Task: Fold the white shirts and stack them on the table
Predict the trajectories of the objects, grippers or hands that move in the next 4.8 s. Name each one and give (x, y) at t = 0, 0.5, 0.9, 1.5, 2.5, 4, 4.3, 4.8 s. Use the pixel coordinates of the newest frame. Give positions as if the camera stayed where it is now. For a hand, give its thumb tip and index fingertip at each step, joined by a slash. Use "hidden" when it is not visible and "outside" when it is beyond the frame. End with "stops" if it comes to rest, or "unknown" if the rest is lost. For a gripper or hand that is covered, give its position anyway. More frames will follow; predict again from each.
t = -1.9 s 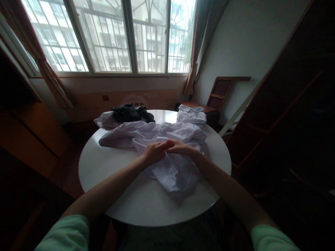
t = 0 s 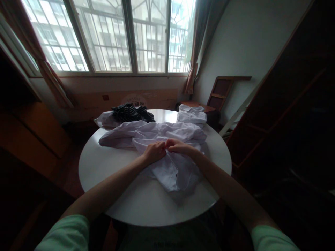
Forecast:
left hand: (163, 150)/(164, 149) (163, 150)/(164, 149) (163, 150)/(164, 149) (163, 150)/(165, 149) (153, 140)/(155, 138) (161, 146)/(165, 140) (160, 143)/(163, 142) (155, 140)/(150, 132)
right hand: (168, 150)/(167, 148) (167, 150)/(167, 148) (166, 149)/(167, 148) (165, 148)/(167, 148) (176, 139)/(178, 132) (170, 143)/(171, 134) (167, 143)/(168, 139) (168, 143)/(168, 140)

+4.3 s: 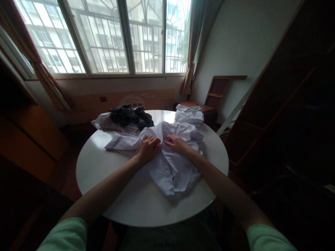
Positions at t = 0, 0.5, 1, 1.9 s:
left hand: (157, 143)/(161, 143) (152, 141)/(148, 133) (153, 142)/(147, 132) (154, 144)/(153, 134)
right hand: (164, 144)/(165, 140) (166, 144)/(166, 141) (172, 141)/(176, 133) (173, 144)/(175, 140)

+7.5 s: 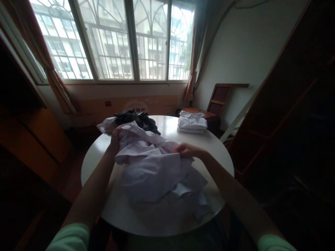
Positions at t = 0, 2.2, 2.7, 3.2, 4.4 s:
white button-up shirt: (154, 166) (158, 168) (169, 178) (171, 175) (174, 174)
left hand: (122, 125)/(128, 127) (108, 142)/(111, 142) (138, 143)/(133, 147) (131, 133)/(130, 131) (112, 138)/(115, 134)
right hand: (177, 157)/(178, 159) (209, 124)/(206, 129) (192, 140)/(191, 134) (197, 131)/(196, 133) (203, 135)/(203, 137)

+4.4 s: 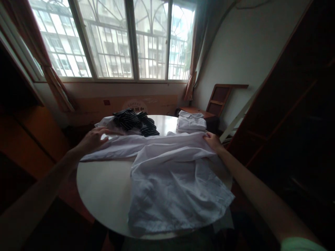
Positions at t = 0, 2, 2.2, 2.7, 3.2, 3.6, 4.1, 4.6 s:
white button-up shirt: (173, 176) (164, 159) (165, 159) (179, 171) (174, 174) (167, 186) (165, 183) (169, 187)
left hand: (110, 139)/(112, 134) (127, 129)/(134, 134) (132, 132)/(138, 133) (135, 145)/(136, 139) (142, 162)/(145, 158) (123, 136)/(118, 147) (128, 148)/(124, 150) (127, 147)/(122, 149)

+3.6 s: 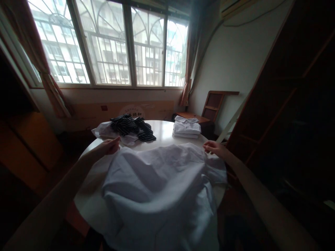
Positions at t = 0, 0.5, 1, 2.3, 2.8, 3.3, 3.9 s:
white button-up shirt: (162, 188) (161, 186) (164, 190) (165, 185) (162, 184) (162, 192) (159, 180)
left hand: (120, 140)/(115, 151) (125, 152)/(121, 154) (124, 151)/(119, 153) (142, 140)/(141, 147) (132, 145)/(129, 146) (153, 156)/(145, 159) (149, 133)/(150, 140)
right hand: (202, 148)/(202, 149) (200, 139)/(201, 141) (195, 148)/(201, 154) (199, 139)/(198, 143) (193, 141)/(193, 145) (173, 153)/(180, 158) (181, 131)/(182, 132)

